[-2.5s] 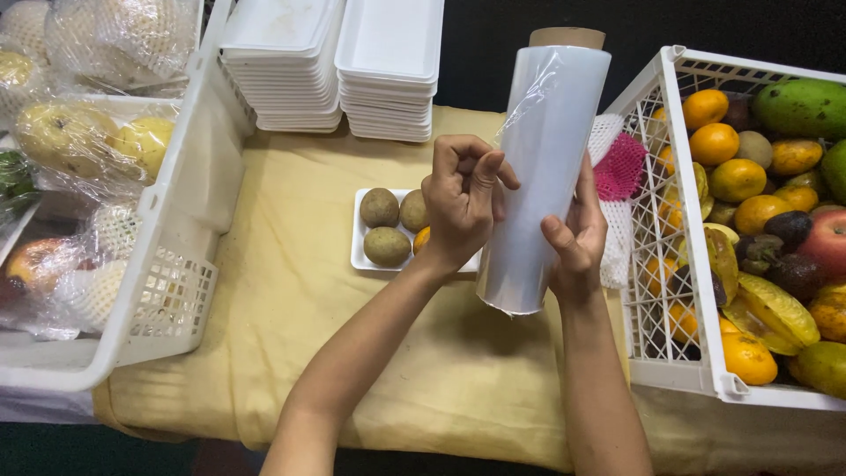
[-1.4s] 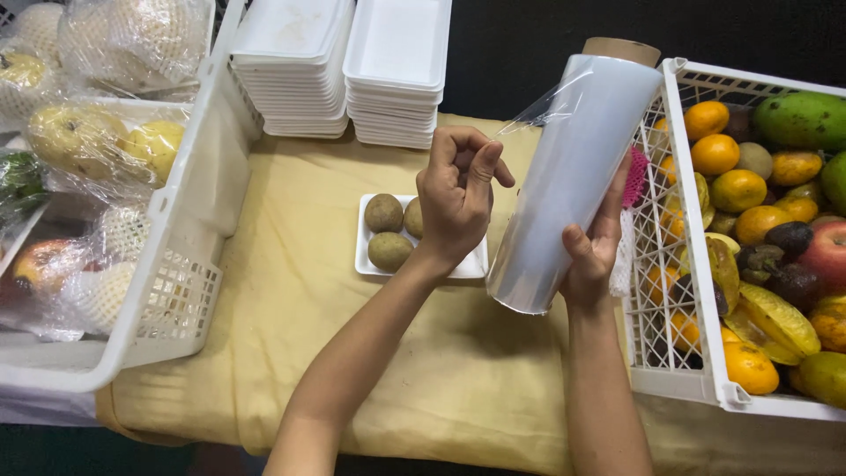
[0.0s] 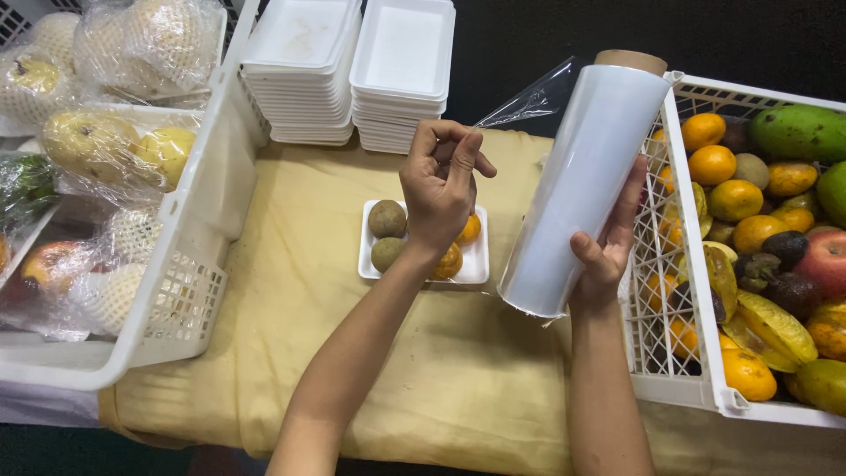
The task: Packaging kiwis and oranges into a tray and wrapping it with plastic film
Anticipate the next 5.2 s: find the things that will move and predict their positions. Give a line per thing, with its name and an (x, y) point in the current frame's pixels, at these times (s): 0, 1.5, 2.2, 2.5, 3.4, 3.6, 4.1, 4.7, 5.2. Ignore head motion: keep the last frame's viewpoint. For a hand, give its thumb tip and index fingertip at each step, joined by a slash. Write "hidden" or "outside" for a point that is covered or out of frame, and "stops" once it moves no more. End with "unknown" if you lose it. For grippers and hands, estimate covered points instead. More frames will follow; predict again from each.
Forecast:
roll of plastic film: (584, 185) (582, 186) (582, 185) (581, 187) (580, 188) (573, 190) (566, 192) (569, 183) (551, 200)
left hand: (473, 136)/(471, 140) (472, 135)/(470, 139) (473, 134)/(470, 138) (470, 133)/(468, 139) (462, 138)/(498, 137) (463, 140)/(495, 129) (473, 140)/(495, 116) (455, 129)/(472, 95) (427, 116)/(441, 82)
right hand: (571, 239)/(645, 156) (566, 235)/(643, 154) (568, 233)/(644, 153) (567, 232)/(645, 155) (566, 232)/(642, 150) (564, 234)/(639, 146) (588, 232)/(616, 154) (600, 227)/(617, 153) (586, 213)/(595, 161)

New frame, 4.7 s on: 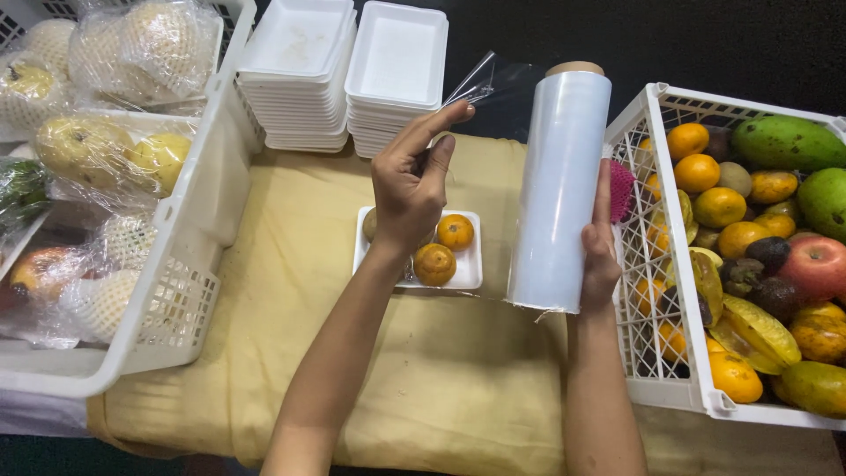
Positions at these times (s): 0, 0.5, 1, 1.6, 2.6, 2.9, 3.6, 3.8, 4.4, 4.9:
roll of plastic film: (559, 189) (541, 206) (560, 204) (556, 205) (566, 205) (571, 205) (553, 217) (547, 226) (541, 246) (534, 245)
left hand: (449, 136)/(465, 104) (421, 124)/(434, 91) (423, 123)/(433, 92) (402, 122)/(412, 85) (390, 118)/(402, 83) (385, 119)/(393, 83) (356, 122)/(364, 89) (346, 134)/(353, 102) (321, 189)/(330, 150) (300, 194)/(308, 160)
right hand: (589, 231)/(604, 161) (576, 218)/(584, 168) (595, 224)/(610, 158) (584, 216)/(603, 161) (583, 219)/(615, 156) (589, 225)/(619, 157) (556, 217)/(584, 168) (551, 216)/(569, 176) (523, 235)/(532, 199) (516, 235)/(539, 192)

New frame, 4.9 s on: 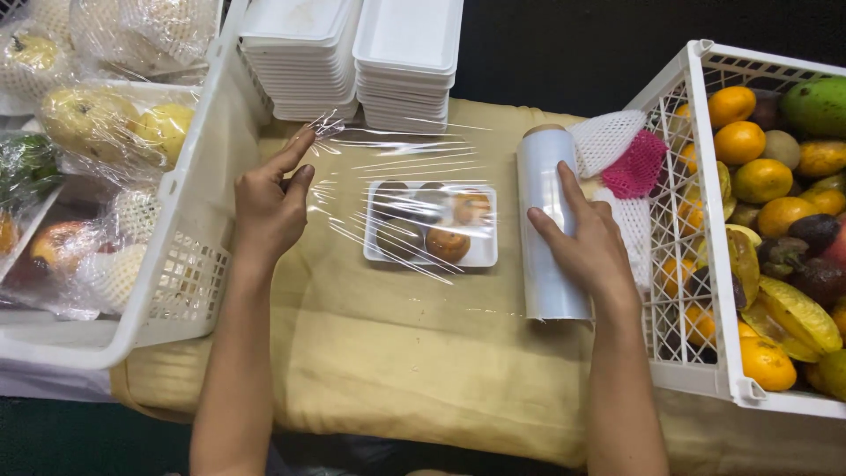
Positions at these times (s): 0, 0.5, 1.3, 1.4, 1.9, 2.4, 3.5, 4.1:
roll of plastic film: (553, 223) (548, 224) (565, 230) (564, 230) (572, 228) (574, 228) (568, 228) (564, 228)
left hand: (304, 169)/(311, 132) (296, 186)/(300, 151) (302, 200)/(306, 167) (304, 200)/(313, 175) (305, 209)/(311, 179) (305, 226)/(318, 185) (395, 222)/(357, 172) (397, 225)/(361, 189)
right hand: (533, 212)/(560, 166) (536, 212)/(562, 167) (558, 215)/(560, 180) (560, 215)/(559, 182) (560, 216)/(564, 178) (555, 218)/(561, 181) (541, 226)/(568, 172) (478, 233)/(509, 195)

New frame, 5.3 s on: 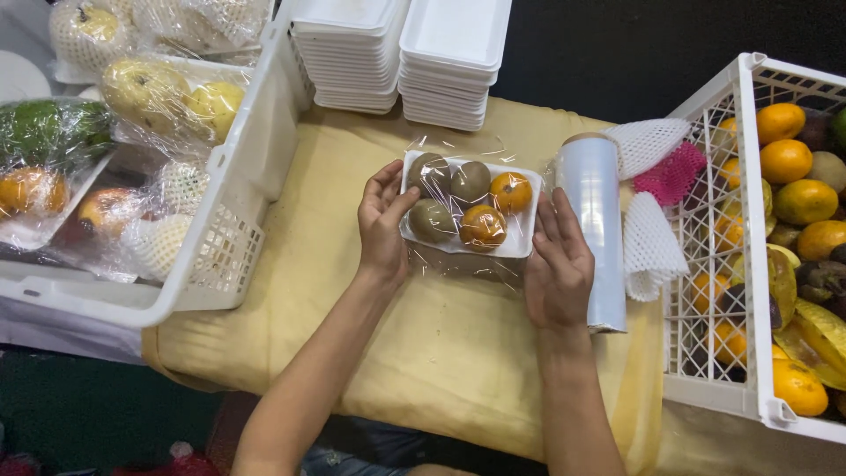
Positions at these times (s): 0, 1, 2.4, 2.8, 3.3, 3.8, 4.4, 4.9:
roll of plastic film: (594, 233) (594, 233) (594, 233) (594, 233) (599, 235) (589, 240) (511, 258) (495, 257)
white tray of kiwis and oranges: (469, 204) (476, 199) (484, 204) (484, 205) (493, 205) (493, 203) (450, 203) (453, 207)
left hand: (420, 192)/(401, 164) (449, 198)/(412, 143) (455, 216)/(423, 153) (454, 212)/(423, 151) (462, 211)/(431, 147) (454, 205)/(424, 138) (396, 206)/(373, 139) (395, 209)/(374, 142)
right hand: (534, 239)/(558, 192) (556, 248)/(572, 190) (564, 247)/(600, 185) (621, 235)/(645, 195) (608, 213)/(640, 191) (587, 222)/(612, 191) (516, 239)/(536, 197) (545, 236)/(535, 207)

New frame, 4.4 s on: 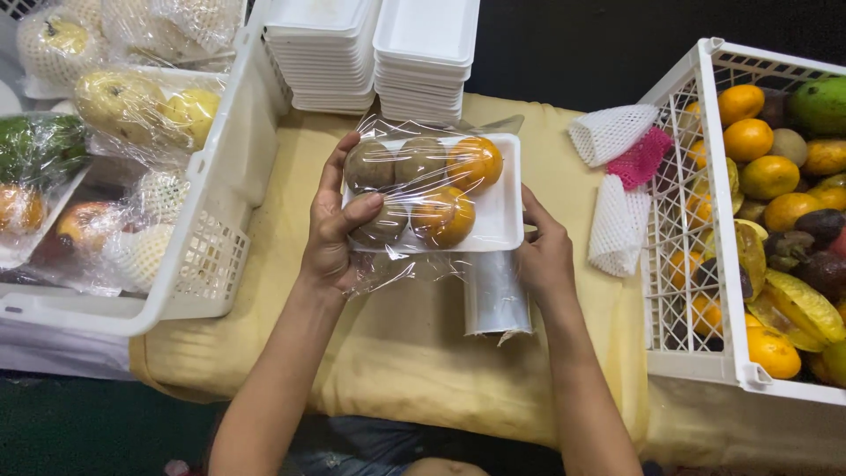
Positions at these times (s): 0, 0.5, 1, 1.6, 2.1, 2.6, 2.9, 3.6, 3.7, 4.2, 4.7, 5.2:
roll of plastic film: (496, 245) (479, 242) (461, 243) (419, 256) (419, 256) (419, 256) (419, 256) (419, 256) (419, 256) (419, 256) (419, 256) (372, 247)
white tray of kiwis and oranges: (434, 193) (436, 197) (446, 198) (464, 212) (449, 189) (463, 173) (464, 167) (501, 200) (498, 202) (494, 205) (511, 199) (528, 223)
left hand: (381, 197)/(355, 134) (380, 200)/(356, 137) (388, 203)/(364, 138) (415, 211)/(389, 145) (385, 200)/(356, 134) (385, 195)/(359, 126) (386, 192)/(360, 123) (440, 211)/(401, 143) (443, 209)/(403, 142) (392, 206)/(404, 152) (404, 210)/(403, 176) (400, 238)/(377, 191)
right hand: (500, 226)/(517, 185) (527, 221)/(515, 194) (552, 218)/(509, 189) (618, 240)/(541, 163) (602, 238)/(529, 179) (545, 223)/(481, 199) (524, 219)/(506, 186) (652, 187)/(598, 131) (601, 196)/(596, 129) (541, 202)/(582, 144) (568, 205)/(600, 151) (572, 221)/(605, 169)

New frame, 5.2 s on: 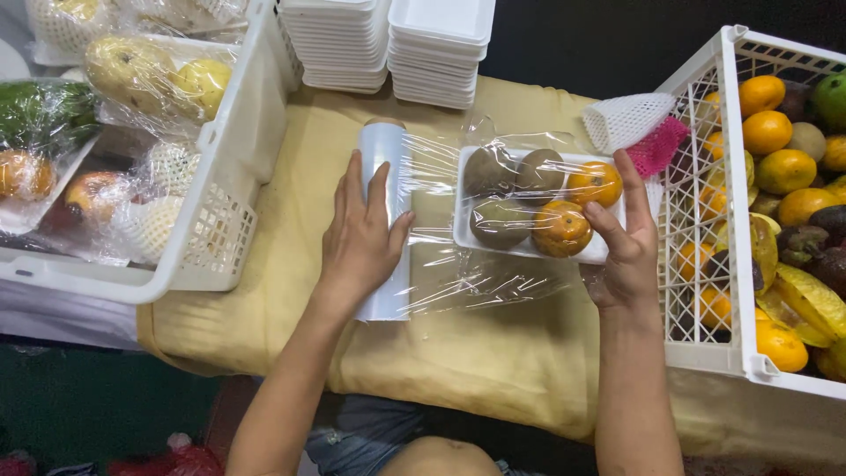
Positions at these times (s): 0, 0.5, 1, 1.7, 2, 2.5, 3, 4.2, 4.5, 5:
roll of plastic film: (383, 219) (372, 221) (359, 173) (327, 160) (349, 115) (460, 151) (468, 140) (515, 137) (550, 147) (571, 169)
white tray of kiwis and oranges: (539, 205) (521, 217) (473, 209) (499, 207) (463, 204) (438, 212) (434, 217) stops
left hand: (409, 216)/(387, 168) (390, 212)/(343, 164) (366, 158)/(314, 104) (330, 147)/(293, 94) (323, 87)/(309, 28) (474, 129)/(454, 71) (478, 118)/(441, 57) (446, 267)/(447, 217) (455, 288)/(453, 222) (476, 211)/(491, 190)
right hand: (584, 203)/(620, 152) (555, 213)/(590, 167) (505, 205)/(539, 163) (523, 203)/(560, 164) (487, 199)/(520, 158) (456, 215)/(485, 164) (499, 158)/(492, 113) (515, 145)/(499, 144) (558, 164)/(542, 145) (570, 187)/(560, 143)

